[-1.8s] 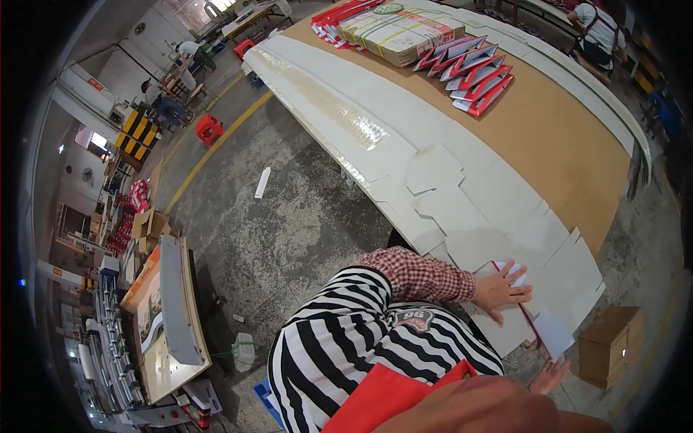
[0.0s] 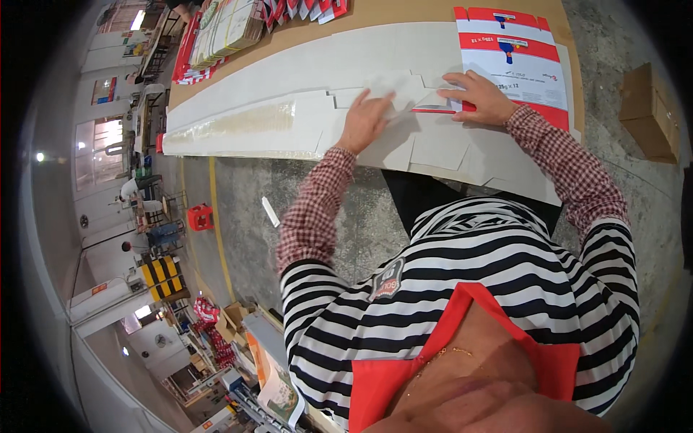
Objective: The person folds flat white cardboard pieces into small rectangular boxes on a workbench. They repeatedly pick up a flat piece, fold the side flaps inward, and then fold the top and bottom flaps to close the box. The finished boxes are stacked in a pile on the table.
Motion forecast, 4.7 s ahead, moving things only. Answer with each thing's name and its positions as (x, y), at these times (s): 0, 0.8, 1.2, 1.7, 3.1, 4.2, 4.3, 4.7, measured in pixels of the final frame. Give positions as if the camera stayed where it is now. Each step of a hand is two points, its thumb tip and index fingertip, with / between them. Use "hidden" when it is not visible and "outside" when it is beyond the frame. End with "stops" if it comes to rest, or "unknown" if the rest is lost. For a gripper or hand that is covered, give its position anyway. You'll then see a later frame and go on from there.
red and white cardboard carton: (504, 76) (507, 73) (505, 73) (500, 70) outside outside stops
red and white cardboard carton: hidden hidden hidden hidden (454, 90) (493, 114) (502, 114) (526, 87)
left hand: (390, 120)/(391, 93) (467, 120)/(457, 70) (465, 114)/(454, 71) (452, 83)/(451, 61) (429, 93)/(396, 67) (452, 141)/(456, 116) (466, 155)/(471, 120) (486, 128)/(498, 119)
right hand: (455, 118)/(443, 92) (478, 118)/(464, 87) (480, 120)/(478, 82) (529, 113)/(536, 90) outside (575, 174)/(561, 158) (581, 173)/(574, 158) (570, 150)/(573, 140)

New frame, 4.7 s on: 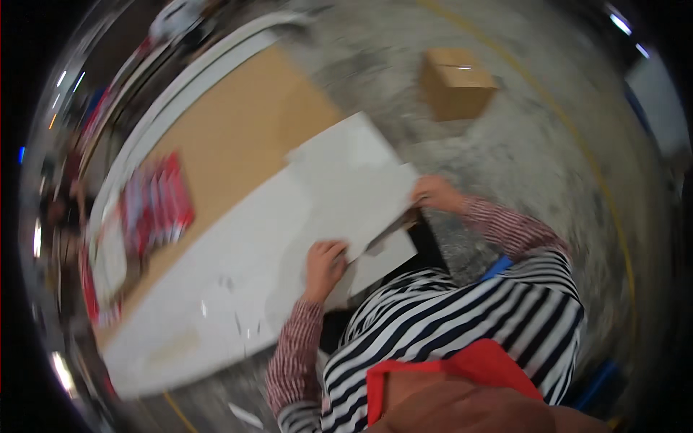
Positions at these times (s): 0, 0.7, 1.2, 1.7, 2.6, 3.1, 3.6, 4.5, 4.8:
red and white cardboard carton: (346, 200) (363, 180) (362, 180) (323, 186) (306, 211) (304, 217) (307, 219) (301, 216) (309, 214)
left hand: (343, 259)/(345, 245) (341, 265)/(338, 241) (372, 256)/(356, 226) (384, 267)/(355, 221) (272, 282)/(265, 282) (277, 313)/(263, 294) (248, 299)/(229, 316) (306, 267)/(271, 240) (301, 251)/(269, 234)
right hand: (416, 208)/(413, 199) (376, 232)/(360, 215) (380, 214)/(370, 189) (345, 213)/(322, 190) (336, 237)/(322, 226) (301, 274)/(284, 265) (300, 275)/(282, 265) (321, 256)/(296, 234) (322, 257)/(303, 238)

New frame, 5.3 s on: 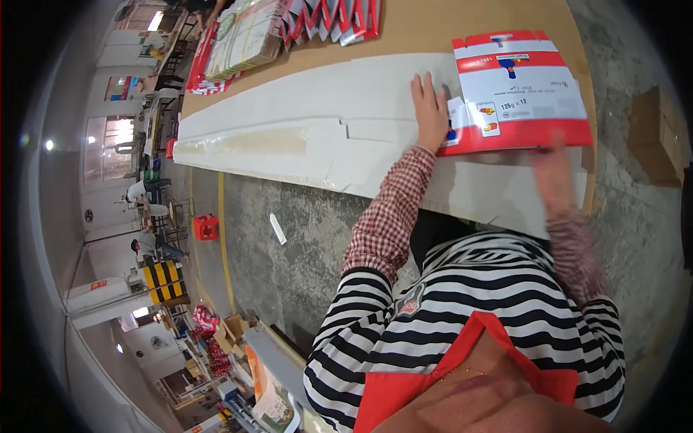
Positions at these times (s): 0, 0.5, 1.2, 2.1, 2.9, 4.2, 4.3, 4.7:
red and white cardboard carton: (514, 97) (442, 35) (366, 22) stops
red and white cardboard carton: hidden (466, 141) (466, 141) (527, 153) (546, 149) (526, 108) (524, 109) (557, 115)
left hand: (443, 92)/(428, 73) (405, 120)/(379, 104) (432, 114)/(398, 95) (475, 164)/(488, 142) (527, 197)/(537, 164) (505, 207)/(507, 147) (495, 201)/(494, 146) (484, 172)/(486, 148)
right hand: (553, 131)/(543, 117) (502, 26)/(494, 13) (506, 161)/(491, 116) (593, 203)/(584, 186) (555, 189)/(554, 160) (536, 145)/(522, 108) (535, 146)/(519, 110) (565, 127)/(572, 98)

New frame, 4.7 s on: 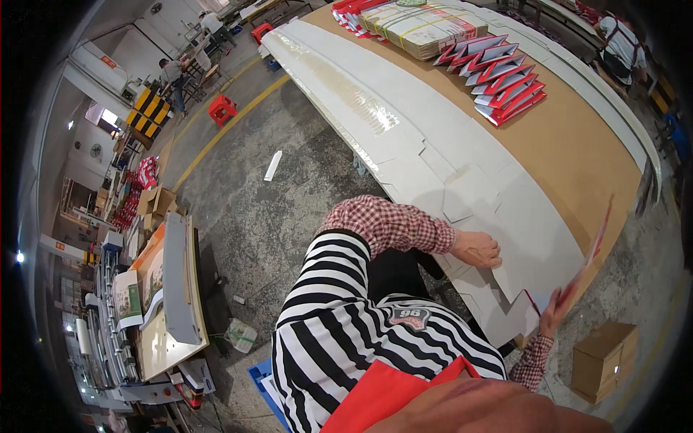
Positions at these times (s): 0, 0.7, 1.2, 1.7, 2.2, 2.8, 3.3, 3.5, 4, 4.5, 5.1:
red and white cardboard carton: (565, 276) (544, 248) (541, 254) (538, 255) (544, 255) (546, 255) (549, 251) (566, 243) (563, 175) (555, 121) (528, 114)
left hand: (482, 271)/(498, 257) (473, 232)/(475, 223) (454, 206)/(457, 179) (447, 196)/(426, 183) (489, 255)/(509, 224) (493, 256)/(511, 224) (509, 214)/(521, 198) (519, 211)/(526, 191) (497, 196)/(495, 169) (501, 202)/(498, 171) (504, 202)/(504, 185)
right hand: (560, 289)/(580, 277) (507, 266)/(517, 246) (485, 252)/(490, 230) (482, 252)/(488, 230) (489, 269)/(497, 242) (499, 268)/(517, 246) (562, 310)/(564, 302) (550, 269)/(553, 256) (591, 201)/(592, 193) (532, 117)/(543, 118) (495, 351)/(507, 307)

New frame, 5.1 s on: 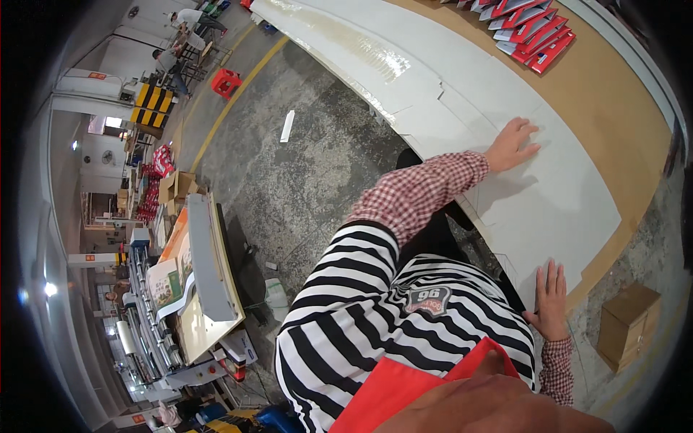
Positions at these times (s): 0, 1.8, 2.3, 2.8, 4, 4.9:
red and white cardboard carton: (547, 222) (566, 230) (573, 249) (587, 201) (582, 204) (582, 206)
left hand: (537, 153)/(536, 133) (526, 226)/(540, 211) (536, 280)/(565, 256) (507, 228)/(534, 190) (475, 178)/(497, 166) (528, 203)/(548, 167)
right hand: (528, 315)/(542, 269) (557, 275)/(568, 252) (595, 309)/(607, 310) (567, 243)/(579, 211) (527, 201)/(530, 177) (531, 215)/(540, 182)

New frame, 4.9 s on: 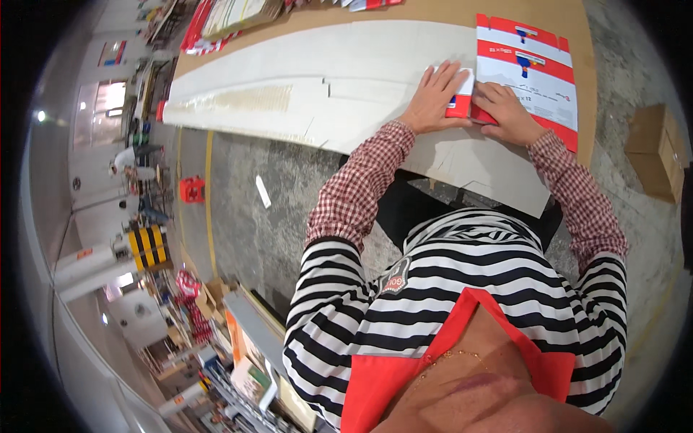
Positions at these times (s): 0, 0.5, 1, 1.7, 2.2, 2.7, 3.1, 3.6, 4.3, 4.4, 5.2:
red and white cardboard carton: (520, 84) (523, 86) (527, 75) outside outside stops
red and white cardboard carton: hidden hidden hidden (488, 109) (488, 109) (488, 109) (492, 117) (554, 121) (549, 127) stops
left hand: (472, 121)/(464, 74) (477, 113)/(466, 72) (453, 62)/(457, 50) (420, 73)/(399, 56) (437, 69)/(420, 54) (430, 70)/(423, 57) (441, 115)/(441, 104) (485, 171)/(507, 145) (455, 147)/(465, 127) (455, 133)/(460, 119) (479, 142)/(493, 127)
right hand: (486, 128)/(470, 93) (487, 128)/(488, 92) (611, 128)/(597, 111) outside (444, 14)/outside (540, 216)/(519, 171) (538, 197)/(525, 172) (563, 191)/(563, 184) (527, 182)/(529, 150) stops

